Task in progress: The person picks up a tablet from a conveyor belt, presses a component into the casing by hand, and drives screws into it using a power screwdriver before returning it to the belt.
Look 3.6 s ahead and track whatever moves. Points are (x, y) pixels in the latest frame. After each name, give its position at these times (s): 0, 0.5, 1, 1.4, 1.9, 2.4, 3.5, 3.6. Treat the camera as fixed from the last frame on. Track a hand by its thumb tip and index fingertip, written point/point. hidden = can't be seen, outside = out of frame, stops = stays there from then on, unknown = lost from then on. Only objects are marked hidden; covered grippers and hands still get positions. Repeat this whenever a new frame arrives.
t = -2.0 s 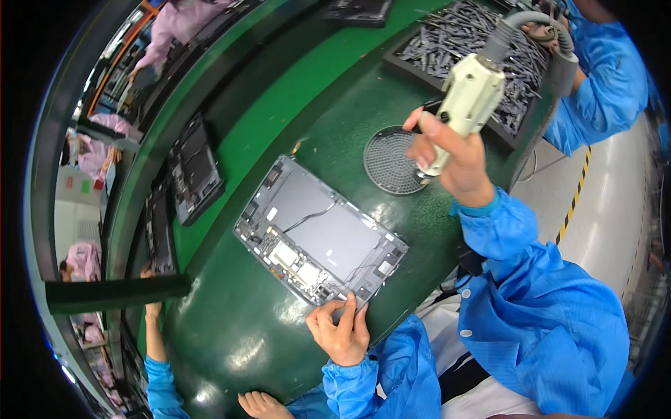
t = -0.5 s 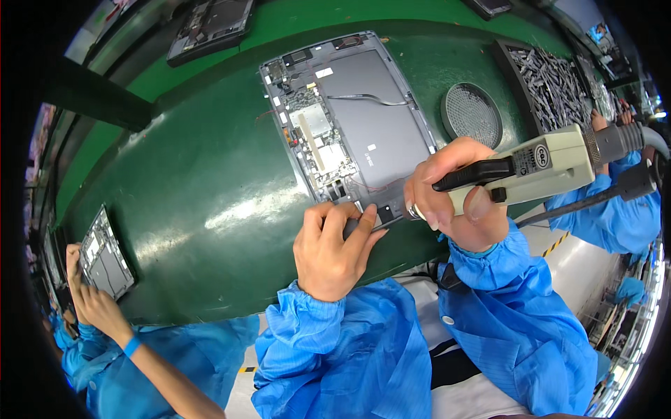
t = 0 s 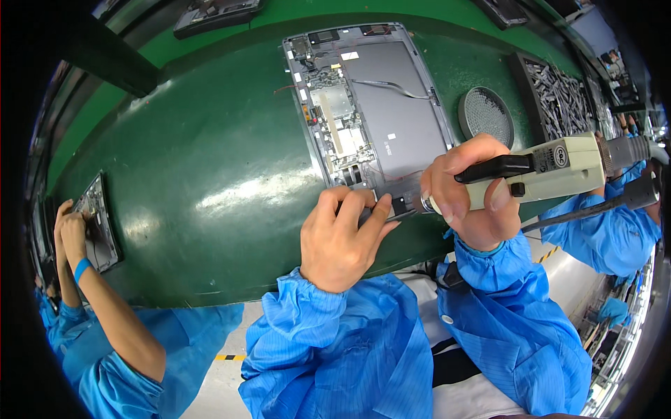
cream power screwdriver: (535, 173) (527, 186) (541, 217) (593, 142) (577, 121) (570, 118) (490, 239) (485, 246)
left hand: (383, 226)/(386, 201) (384, 226)/(384, 200) (384, 223)/(384, 200) (375, 226)/(387, 204) (364, 229)/(377, 204) (369, 232)/(374, 205) (368, 228)/(363, 197) (369, 227)/(362, 197)
right hand: (502, 193)/(445, 156) (500, 210)/(444, 164) (444, 239)/(431, 192) (562, 118)/(538, 105) (528, 102)/(518, 100) (527, 98)/(514, 98) (394, 236)/(396, 199) (386, 245)/(393, 206)

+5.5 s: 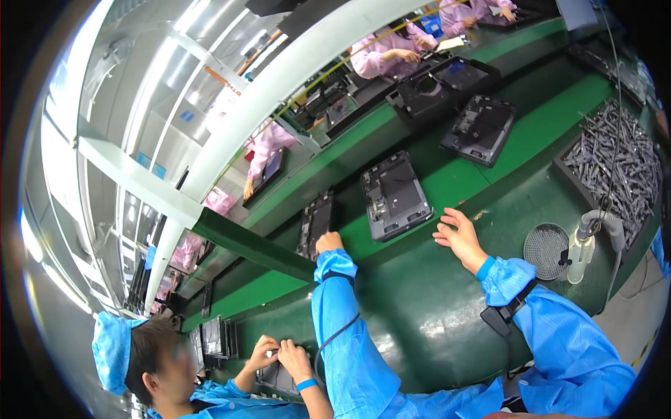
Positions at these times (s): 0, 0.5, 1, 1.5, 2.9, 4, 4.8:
open gray tablet casing: (316, 223) (372, 194) (468, 297) (456, 303) stops
small black wired speaker module: hidden hidden (481, 344) (481, 344) (481, 344) (480, 326) (474, 350)
left hand: (277, 301)/(275, 300) (388, 252)/(370, 243) (397, 324)/(403, 320) (407, 307)/(402, 307) (467, 352)/(462, 344) (468, 352)/(463, 345) (460, 362)/(462, 349)
right hand: (434, 229)/(437, 213) (417, 240)/(414, 224) (497, 293)/(482, 282) (502, 301)/(501, 287) (494, 331)/(497, 326) (480, 336)/(478, 326) (492, 325)/(494, 316)

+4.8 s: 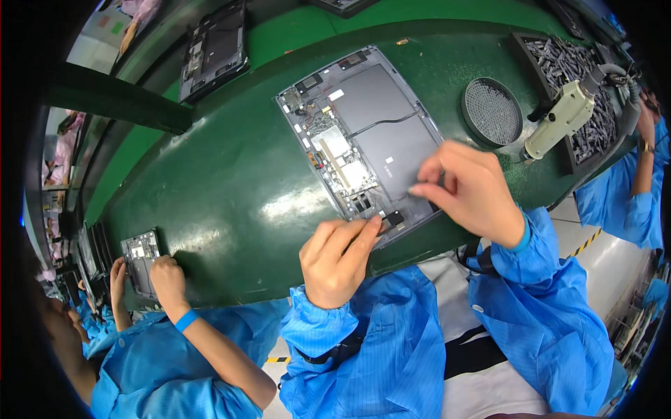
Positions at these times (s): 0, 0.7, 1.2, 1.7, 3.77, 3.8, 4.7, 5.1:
cream power screwdriver: (559, 120) (559, 120) (559, 120) (559, 120) (484, 196) (482, 196) (572, 124) (561, 114)
small black wired speaker module: (392, 220) (397, 234) (389, 234) (396, 222) stops
left hand: (367, 237)/(373, 217) (386, 247)/(378, 222) (389, 247)/(382, 221) (388, 243)/(385, 226) (394, 239)/(393, 216) (395, 239)/(393, 217) (389, 241)/(388, 220) (382, 244)/(383, 223)
right hand: (420, 187)/(425, 175) (408, 231)/(408, 221) (407, 229)/(403, 221) (548, 153)/(582, 145) (460, 224)/(427, 177) (460, 225)/(427, 177) (559, 108)/(534, 99) (538, 98)/(519, 91)

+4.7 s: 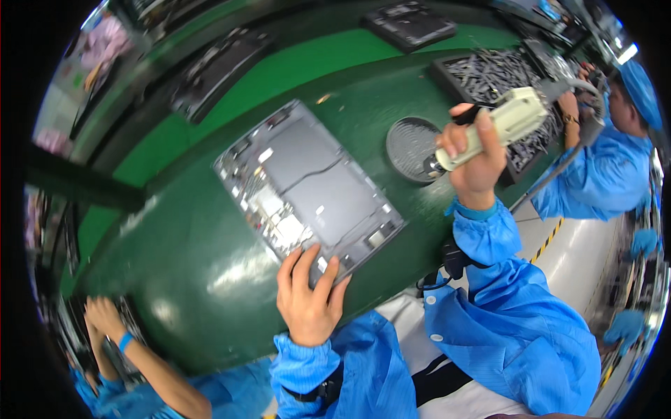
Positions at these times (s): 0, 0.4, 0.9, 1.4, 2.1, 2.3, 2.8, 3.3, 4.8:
cream power screwdriver: (497, 126) (491, 114) (486, 113) (438, 196) (279, 317) (314, 314) (496, 153) (500, 140) (500, 140)
open gray tablet casing: (309, 194) (309, 194) (309, 194) (309, 194) (309, 194) (309, 194) (309, 194) (304, 182) (234, 55)
open gray tablet casing: (218, 71) (218, 71) (218, 71) (218, 71) (218, 71) (218, 71) (218, 71) (218, 71) (231, 127)
left hand: (342, 281)/(335, 262) (337, 285)/(331, 265) (335, 286)/(329, 264) (333, 287)/(316, 265) (335, 285)/(319, 265) (335, 284)/(320, 266) (333, 282)/(329, 268) (296, 261)/(260, 235) (259, 185)/(254, 166)
right hand: (481, 114)/(455, 113) (459, 111)/(441, 109) (450, 112)/(437, 111) (486, 179)/(419, 163) (319, 303)/(322, 265) (312, 312)/(318, 267) (482, 136)/(480, 123) (379, 210)/(372, 199) (282, 127)/(293, 95)

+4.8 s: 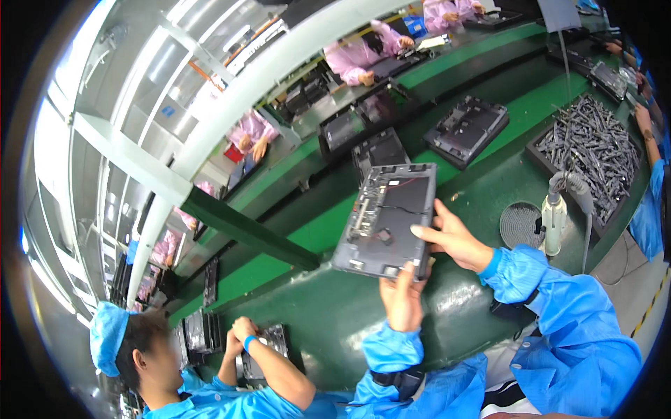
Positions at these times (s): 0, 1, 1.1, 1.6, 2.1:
open gray tablet casing: (388, 220) (452, 267) stops
small black wired speaker module: (384, 237) (472, 285) (470, 286) (470, 316) (459, 333)
left hand: (410, 262)/(406, 249) (456, 323)/(453, 315) (460, 316)/(456, 307) (463, 318)/(455, 315) (445, 336)/(438, 327)
right hand: (425, 225)/(430, 197) (484, 297)/(484, 290) (483, 294)/(482, 286) (486, 300)/(483, 291) (470, 341)/(464, 326)

